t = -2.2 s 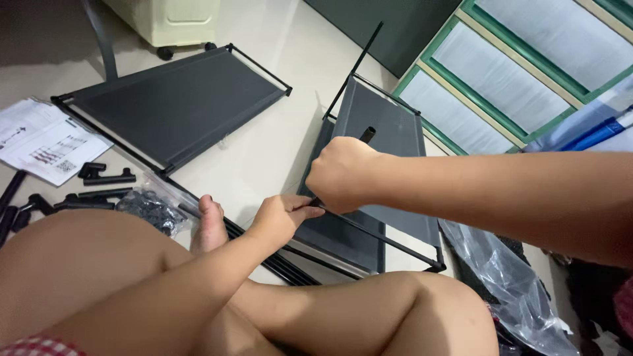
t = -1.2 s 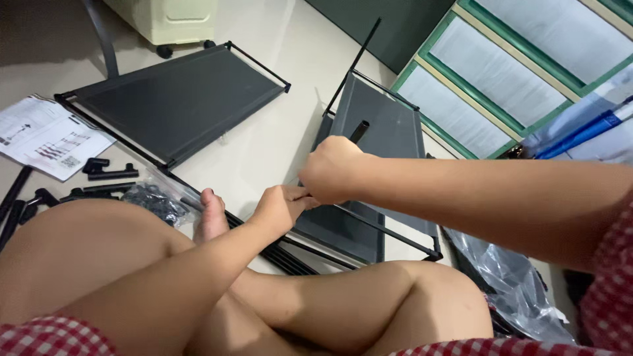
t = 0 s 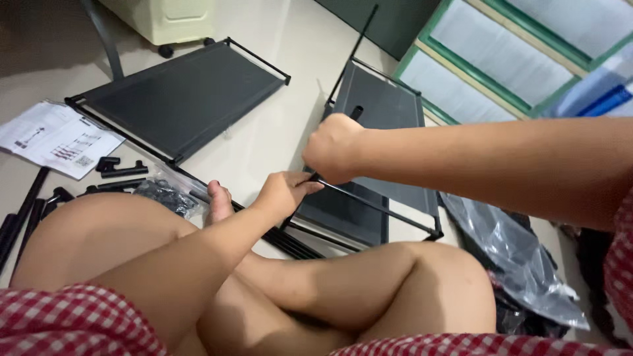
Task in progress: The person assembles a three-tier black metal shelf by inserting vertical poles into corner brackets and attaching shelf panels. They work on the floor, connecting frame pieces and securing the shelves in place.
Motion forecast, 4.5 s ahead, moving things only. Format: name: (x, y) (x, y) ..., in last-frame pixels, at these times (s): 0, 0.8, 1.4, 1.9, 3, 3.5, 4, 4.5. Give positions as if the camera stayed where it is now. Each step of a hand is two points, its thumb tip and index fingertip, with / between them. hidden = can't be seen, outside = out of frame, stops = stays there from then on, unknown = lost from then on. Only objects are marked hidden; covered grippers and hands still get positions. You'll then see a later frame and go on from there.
black two-tier shelf frame: (376, 158) (374, 161) (376, 162) (373, 168) (376, 169) (371, 157) (361, 146) (343, 130)
short black metal pole: (338, 141) (343, 135) (336, 134) (329, 137) (334, 135) (294, 25) stops
left hand: (321, 188)/(313, 180) (338, 146)/(334, 144) (329, 142)/(324, 144) (311, 178)/(303, 174) (319, 181)/(312, 171) (309, 179)/(301, 172) (297, 162)/(287, 161) (328, 181)/(317, 183)
right hand: (338, 170)/(337, 168) (425, 216)/(431, 209) (419, 225)/(428, 205) (343, 137)/(327, 128) (325, 166)/(322, 157) (427, 125)/(426, 131) (414, 223)/(417, 206) (344, 218)/(333, 198)

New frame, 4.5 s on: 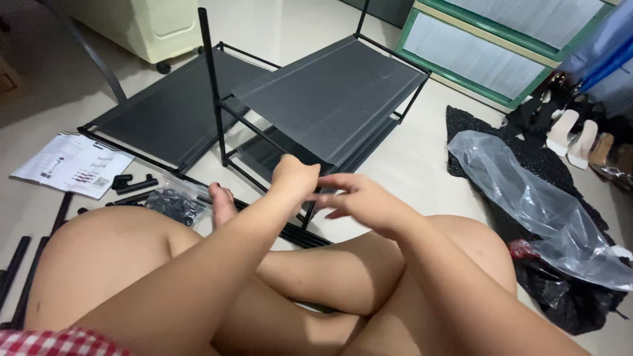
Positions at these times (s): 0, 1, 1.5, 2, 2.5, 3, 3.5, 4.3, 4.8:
black two-tier shelf frame: (316, 109) (366, 122) (353, 135) (353, 135) (353, 135) (353, 135) (349, 136) (358, 141) (363, 143)
short black metal pole: hidden hidden hidden outside outside outside (269, 69) (264, 92) (260, 100)
left hand: (315, 164)/(307, 168) (261, 122)/(258, 113) (42, 172)/(42, 170) outside outside (5, 297)/(21, 260) (226, 129)/(217, 124) (258, 135)/(254, 135) (261, 138)/(263, 141)
right hand: (325, 198)/(317, 180) (379, 183)/(376, 182) (318, 200)/(317, 201) (46, 293)/(58, 287) outside outside (278, 70)/(277, 62) (273, 98)/(271, 91) (272, 101)/(266, 96)

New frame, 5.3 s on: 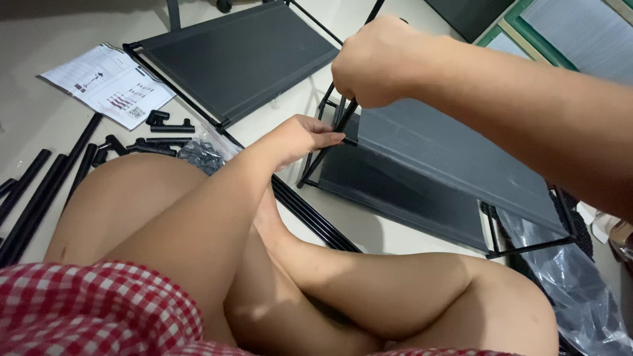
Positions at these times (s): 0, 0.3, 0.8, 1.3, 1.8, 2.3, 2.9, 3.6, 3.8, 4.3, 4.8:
black two-tier shelf frame: (430, 173) (431, 173) (434, 174) (440, 184) (444, 177) (440, 180) (442, 180) (442, 187) (447, 200) (471, 193) (471, 202)
short black metal pole: (358, 94) (357, 95) (360, 88) (366, 93) (357, 85) (365, 94) (368, 93) (363, 103) (365, 103) (475, 1) (475, 1)
left hand: (342, 138)/(339, 140) (342, 138)/(337, 146) (339, 140)/(332, 145) (343, 150)/(334, 140) (341, 143)/(333, 137) (339, 144)/(336, 136) (345, 148)/(339, 135) (339, 148)/(338, 142) (341, 154)/(344, 147) (337, 146)/(334, 139) (335, 147)/(329, 142)
right hand: (374, 91)/(360, 95) (370, 96)/(362, 96) (362, 106)/(359, 103) (373, 118)/(372, 114) (354, 115)/(350, 110) (361, 124)/(366, 121) (361, 123)/(367, 114) (354, 141)/(358, 136) (353, 145)/(358, 133) (356, 244)/(355, 243) (458, 270)/(441, 253)

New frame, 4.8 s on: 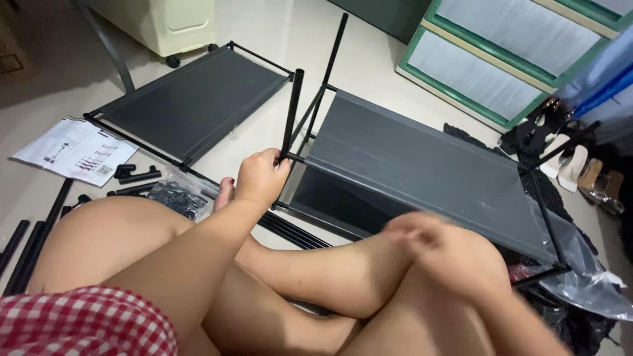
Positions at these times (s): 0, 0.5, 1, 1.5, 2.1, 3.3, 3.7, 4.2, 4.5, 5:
black two-tier shelf frame: (415, 178) (415, 166) (388, 133) (374, 138) (344, 136) (355, 154) (346, 139) (353, 126) (354, 131) (350, 130)
short black metal pole: hidden hidden hidden hidden outside (209, 181) (358, 113) (357, 124) (354, 125) (344, 119)
left hand: (286, 159)/(280, 157) (288, 148)/(281, 149) (284, 121)/(283, 121) outside outside (234, 185)/(245, 166) (311, 162)/(316, 155) (319, 174)/(317, 170) (320, 169)/(318, 171) (319, 169)/(320, 175)
right hand: (411, 240)/(395, 228) (538, 264)/(549, 260) (452, 203)/(464, 212) (386, 189)/(406, 213) (302, 168)/(312, 180) (339, 180)/(332, 167) (356, 106)/(355, 109) (357, 114)/(358, 119) (351, 119)/(352, 119) (340, 122)/(340, 119)

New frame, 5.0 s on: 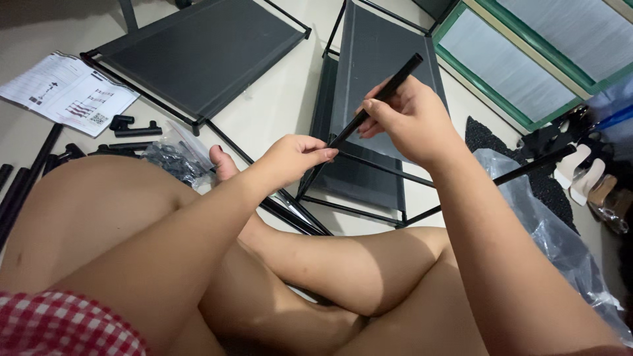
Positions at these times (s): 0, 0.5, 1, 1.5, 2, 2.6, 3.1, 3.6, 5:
black two-tier shelf frame: (376, 114) (377, 109) (379, 110) (373, 118) (382, 117) (387, 113) (391, 121) (385, 117) (431, 123)
short black metal pole: (376, 100) (364, 97) (360, 97) (360, 105) (355, 100) (361, 105) (368, 112) (364, 112) (372, 116)
left hand: (334, 154)/(333, 160) (333, 154)/(331, 157) (332, 152)/(331, 151) (333, 162)/(327, 154) (334, 161)/(327, 153) (337, 158)/(329, 151) (340, 164)/(333, 154) (332, 163)/(340, 157) (384, 119)/(378, 119)
right hand: (370, 102)/(371, 99) (351, 99)/(357, 99) (349, 102)/(362, 50) (369, 129)/(374, 129) (350, 132)/(351, 124) (359, 145)/(364, 142) (360, 152)/(367, 149) (356, 158)/(364, 155) (538, 180)/(527, 176)

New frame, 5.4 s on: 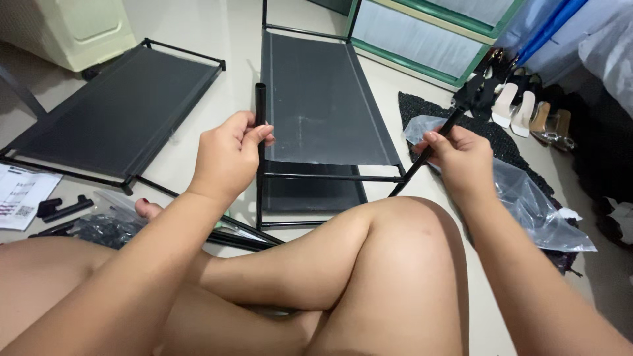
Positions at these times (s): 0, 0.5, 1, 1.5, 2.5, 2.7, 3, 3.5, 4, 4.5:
black two-tier shelf frame: (318, 119) (324, 121) (317, 108) (300, 107) (303, 110) (301, 111) (309, 114) (310, 116) stops
short black metal pole: (261, 127) (216, 86) (216, 86) (216, 86) (216, 86) (216, 86) (216, 86) (217, 92) (363, 159) (389, 156)
left hand: (264, 129)/(264, 131) (314, 175)/(301, 174) (367, 173)/(359, 176) (333, 179)/(332, 180) (376, 178)/(369, 175) (372, 185)/(357, 196) (288, 184)/(277, 187) (232, 124)/(228, 114) (338, 187)/(338, 175) (238, 170)/(240, 171)
right hand: (429, 134)/(424, 137) (474, 125)/(458, 119) (486, 88)/(479, 79) (403, 155)/(405, 155) (383, 160)/(382, 158) (348, 142)/(353, 142) (417, 198)/(414, 197) (373, 157)/(386, 161) (417, 145)/(413, 136) (375, 148)/(376, 149)

